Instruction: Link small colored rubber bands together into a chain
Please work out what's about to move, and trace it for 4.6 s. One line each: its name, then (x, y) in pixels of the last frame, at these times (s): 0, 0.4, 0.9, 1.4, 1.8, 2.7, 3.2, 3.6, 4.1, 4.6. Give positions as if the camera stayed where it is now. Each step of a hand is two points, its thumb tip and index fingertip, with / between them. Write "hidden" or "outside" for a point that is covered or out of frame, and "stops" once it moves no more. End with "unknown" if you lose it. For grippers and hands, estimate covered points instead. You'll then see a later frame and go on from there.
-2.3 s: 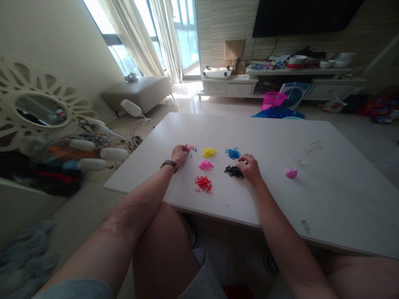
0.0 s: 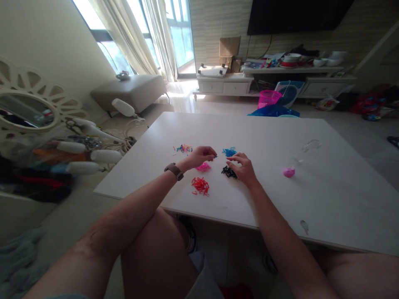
blue rubber band: (216, 156) (222, 161) (224, 162) (226, 159) (225, 161) (225, 159) (225, 159) (240, 155) hidden hidden
left hand: (216, 158)/(215, 156) (221, 163)/(221, 161) (222, 163)/(222, 162) (220, 159)/(220, 159) (222, 161)/(222, 160) (223, 161)/(221, 156) (224, 161)/(222, 157) (223, 158)/(221, 157) (223, 161)/(223, 161) (224, 160)/(223, 161)
right hand: (227, 162)/(226, 159) (225, 162)/(222, 161) (226, 162)/(226, 165) (231, 159)/(232, 163) (227, 161)/(228, 163) (227, 161)/(228, 163) (226, 161)/(227, 162) (239, 154)/(240, 156) (230, 158)/(230, 158) (229, 161)/(228, 162)

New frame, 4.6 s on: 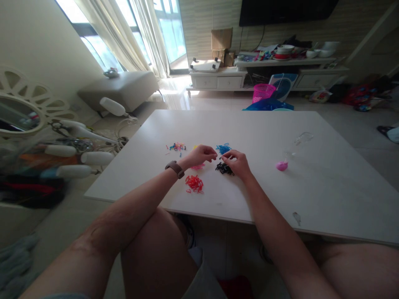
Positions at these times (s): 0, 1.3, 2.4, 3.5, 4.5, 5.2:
red rubber band: hidden hidden hidden hidden (176, 149) (206, 157)
left hand: (218, 157)/(217, 157) (179, 153)/(180, 152) (176, 155)/(176, 153) (181, 148)/(176, 148) (179, 150)/(178, 148) (207, 159)/(206, 153)

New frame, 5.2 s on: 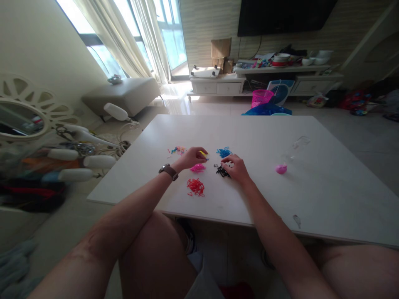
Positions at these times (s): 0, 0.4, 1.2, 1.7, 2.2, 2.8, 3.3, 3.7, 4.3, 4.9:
red rubber band: (207, 160) (216, 164) (220, 160) (219, 160) (220, 160) (216, 158) (198, 179) (198, 181) hidden hidden
left hand: (208, 162)/(207, 156) (217, 167)/(218, 159) (210, 160)/(215, 162) (213, 163)/(217, 163) (219, 162)/(218, 161) (212, 158)/(211, 160) (195, 181)/(196, 179) (195, 180)/(200, 178) (210, 179)/(209, 171) (212, 171)/(210, 169)
right hand: (222, 163)/(221, 163) (218, 164)/(216, 163) (224, 160)/(223, 162) (223, 160)/(222, 162) (223, 160)/(222, 163) (223, 159)/(223, 162) (219, 163)/(219, 165) (219, 164)/(219, 166) (210, 173)/(210, 172) (232, 153)/(232, 155)

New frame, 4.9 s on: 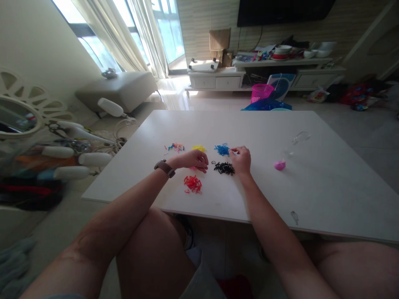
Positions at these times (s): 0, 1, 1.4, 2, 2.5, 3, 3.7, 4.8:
pink rubber band: hidden hidden hidden hidden hidden hidden (187, 146) (216, 155)
left hand: (210, 168)/(207, 166) (211, 148)/(211, 152) (175, 138)/(176, 136) (180, 154)/(179, 151) (176, 150)/(176, 149) (180, 151)/(180, 150) (187, 148)/(185, 148) (210, 156)/(213, 156)
right hand: (230, 150)/(230, 152) (223, 155)/(221, 157) (230, 149)/(233, 149) (232, 151)/(233, 152) (233, 152)/(232, 153) (233, 153)/(232, 154) (230, 153)/(229, 154) (219, 156)/(217, 157)

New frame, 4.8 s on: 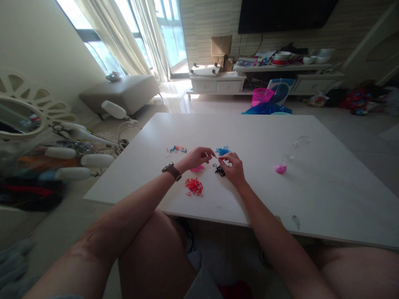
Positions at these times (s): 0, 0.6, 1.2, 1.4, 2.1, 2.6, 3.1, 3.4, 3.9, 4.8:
pink rubber band: (217, 158) (216, 160) (215, 161) (215, 160) (210, 157) (196, 162) (198, 159) (201, 161) (202, 166) hidden
left hand: (212, 159)/(214, 158) (215, 161)/(214, 161) (214, 162)/(213, 161) (214, 161)/(212, 162) (205, 156)/(206, 157) (194, 162)/(195, 163) (196, 161)/(197, 161) (198, 161)/(202, 161) (198, 163)/(204, 166) (199, 185)/(204, 181)
right hand: (220, 159)/(218, 160) (218, 161)/(217, 161) (218, 161)/(218, 163) (219, 161)/(218, 162) (227, 156)/(226, 159) (228, 156)/(227, 157) (226, 158)/(225, 159) stops

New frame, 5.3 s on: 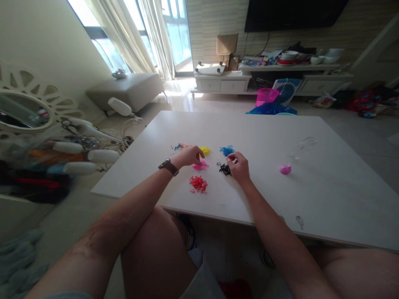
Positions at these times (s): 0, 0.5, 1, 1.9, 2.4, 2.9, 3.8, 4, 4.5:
blue rubber band: hidden hidden hidden (196, 149) (218, 149) (233, 149) (232, 149) (232, 147) hidden
left hand: (201, 165)/(203, 161) (177, 147)/(177, 143) (179, 152)/(181, 148) (199, 148)/(197, 148) (215, 154)/(211, 153) (220, 156)/(220, 158) (213, 151)/(211, 150) (204, 147)/(202, 146) (205, 148)/(201, 143)
right hand: (228, 158)/(228, 160) (229, 158)/(228, 160) (229, 158)/(229, 159) (223, 156)/(222, 157) (220, 149)/(220, 150) (233, 148)/(232, 148) (231, 148)/(231, 149) (233, 148)/(232, 147) (236, 149)/(235, 147)

